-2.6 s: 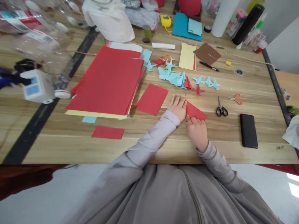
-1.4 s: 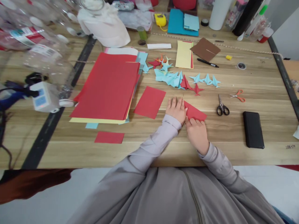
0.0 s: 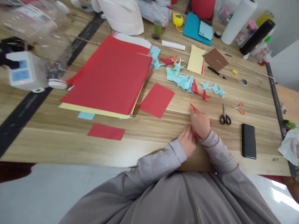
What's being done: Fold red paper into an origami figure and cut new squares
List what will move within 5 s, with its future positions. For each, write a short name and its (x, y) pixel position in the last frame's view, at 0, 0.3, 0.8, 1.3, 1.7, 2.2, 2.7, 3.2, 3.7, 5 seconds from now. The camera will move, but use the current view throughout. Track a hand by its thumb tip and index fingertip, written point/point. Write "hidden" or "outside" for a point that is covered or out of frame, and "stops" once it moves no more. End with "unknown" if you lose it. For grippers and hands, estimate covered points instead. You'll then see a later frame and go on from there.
folded red paper: (194, 122) (195, 126) (193, 125) (188, 121) (184, 115) (184, 115) (187, 120) (183, 126) (190, 125) (180, 112)
left hand: (196, 139)/(196, 132) (195, 138)/(196, 132) (184, 122)/(185, 120) (188, 118)/(189, 112) (188, 128)/(188, 122) (188, 128)/(188, 122) (186, 122)/(187, 117) (184, 121)/(185, 119) (191, 121)/(192, 120) (176, 112)/(179, 114)
right hand: (194, 115)/(191, 108) (194, 109)/(191, 104) (201, 123)/(197, 115) (191, 137)/(190, 129) (194, 132)/(192, 124) (191, 117)/(189, 111) (194, 119)/(194, 117) (190, 125)/(192, 124) (195, 122)/(193, 122) (210, 118)/(206, 118)

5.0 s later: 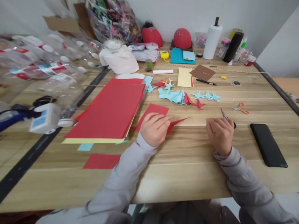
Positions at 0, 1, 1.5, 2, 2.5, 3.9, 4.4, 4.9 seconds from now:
folded red paper: (173, 124) (191, 133) (190, 140) (192, 137) (189, 130) (191, 125) (193, 127) (190, 129)
left hand: (169, 125)/(173, 126) (184, 130)/(179, 138) (186, 135)/(185, 135) (184, 140)/(192, 135) (185, 139)/(187, 132) (185, 131)/(177, 133) (184, 129)/(174, 132) (189, 136)/(179, 122)
right hand: (207, 123)/(204, 124) (198, 125)/(203, 117) (195, 129)/(198, 121) (199, 125)/(198, 123) (192, 138)/(191, 132) (192, 133)/(196, 127) (192, 132)/(192, 133) (191, 133)/(193, 138)

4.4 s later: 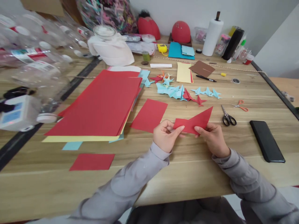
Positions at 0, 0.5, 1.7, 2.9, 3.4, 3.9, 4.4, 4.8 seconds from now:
folded red paper: (195, 123) (192, 125) (192, 126) (195, 122) (192, 126) (191, 125) (186, 121) (190, 125)
left hand: (187, 125)/(175, 129) (191, 132)/(180, 117) (194, 132)/(187, 133) (179, 117)/(183, 131) (194, 135)/(188, 134) (193, 134)/(185, 133) (186, 128)/(180, 128) (186, 132)/(189, 129)
right hand: (194, 128)/(194, 129) (194, 129)/(195, 134) (190, 135)/(190, 134) (193, 132)/(195, 131) (190, 136)/(190, 133) (190, 137)/(190, 131) (195, 128)/(195, 122) (194, 129)/(197, 118)

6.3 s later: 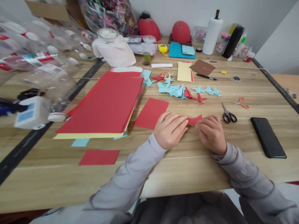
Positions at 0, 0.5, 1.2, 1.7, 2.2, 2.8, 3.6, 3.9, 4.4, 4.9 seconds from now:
folded red paper: (192, 121) (192, 122) (190, 122) (187, 121) (191, 124) (192, 119) (187, 139) (188, 141) (183, 136) (190, 128)
left hand: (183, 126)/(189, 124) (189, 131)/(192, 132) (187, 130)/(191, 131) (182, 126)/(186, 128) (186, 130)/(190, 130) (176, 118)/(178, 114) (185, 120)/(184, 126) (188, 123)/(185, 128) (179, 116)/(180, 125) (187, 125)/(184, 116)
right hand: (198, 126)/(195, 130) (193, 131)/(190, 134) (194, 130)/(188, 131) (203, 122)/(199, 123) (196, 129)/(191, 129) (201, 120)/(199, 121) (190, 129)/(189, 130) (189, 131)/(190, 135) (191, 128)/(192, 133) (198, 124)/(199, 121)

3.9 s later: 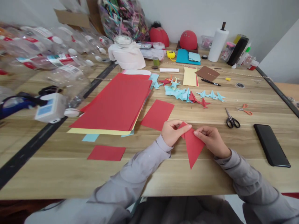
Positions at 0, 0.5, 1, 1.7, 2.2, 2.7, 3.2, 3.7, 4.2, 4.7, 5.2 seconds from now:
folded red paper: (192, 142) (187, 138) (194, 131) (193, 133) (193, 132) (194, 130) (197, 128) (181, 115) (174, 111) (175, 112) (181, 114)
black-handled scissors: (231, 120) (231, 120) (231, 120) (231, 120) (231, 120) (231, 120) (231, 120) (232, 119) (213, 124) stops
left hand: (193, 125)/(189, 130) (185, 118)/(185, 127) (193, 127)/(189, 119) (195, 126)/(191, 134) (184, 118)/(183, 127) (176, 113)/(176, 117) (203, 140)/(198, 140) (188, 120)/(184, 120) (181, 116)/(179, 116) (183, 117)/(180, 118) (188, 121)/(185, 121)
right hand: (194, 133)/(194, 137) (196, 130)/(196, 135) (202, 127)/(203, 124) (199, 128)/(202, 127) (199, 128)/(203, 128) (200, 126)/(205, 127) (204, 122)/(206, 124) (222, 122)/(227, 114) (221, 128)/(216, 120) (233, 116)/(230, 113) (244, 114)/(243, 106)

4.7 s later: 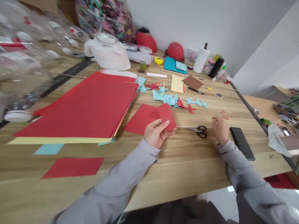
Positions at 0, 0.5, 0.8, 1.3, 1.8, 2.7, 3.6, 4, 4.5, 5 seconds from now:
folded red paper: (165, 117) (171, 119) (171, 119) (173, 121) (178, 121) (179, 125) (177, 125) (177, 125) (172, 123) (173, 124)
orange-handled scissors: (222, 114) (224, 114) (221, 117) (217, 131) (204, 125) (193, 126) (192, 130) (195, 126) (195, 134) (195, 134)
left hand: (173, 122)/(170, 122) (178, 126)/(174, 125) (178, 126)/(174, 126) (180, 127)/(175, 127) (184, 127)/(181, 126) (185, 132)/(182, 130) (181, 132)/(181, 130) (181, 131)/(181, 130) (173, 127)/(174, 126) (175, 128)/(176, 127)
right hand: (215, 121)/(213, 118) (223, 119)/(222, 113) (221, 120)/(218, 120) (218, 134)/(216, 134) (195, 129)/(193, 130) (192, 132)/(191, 140) (190, 142)/(187, 137) (190, 137)/(187, 131) (198, 141)/(184, 145) (199, 141)/(184, 144)

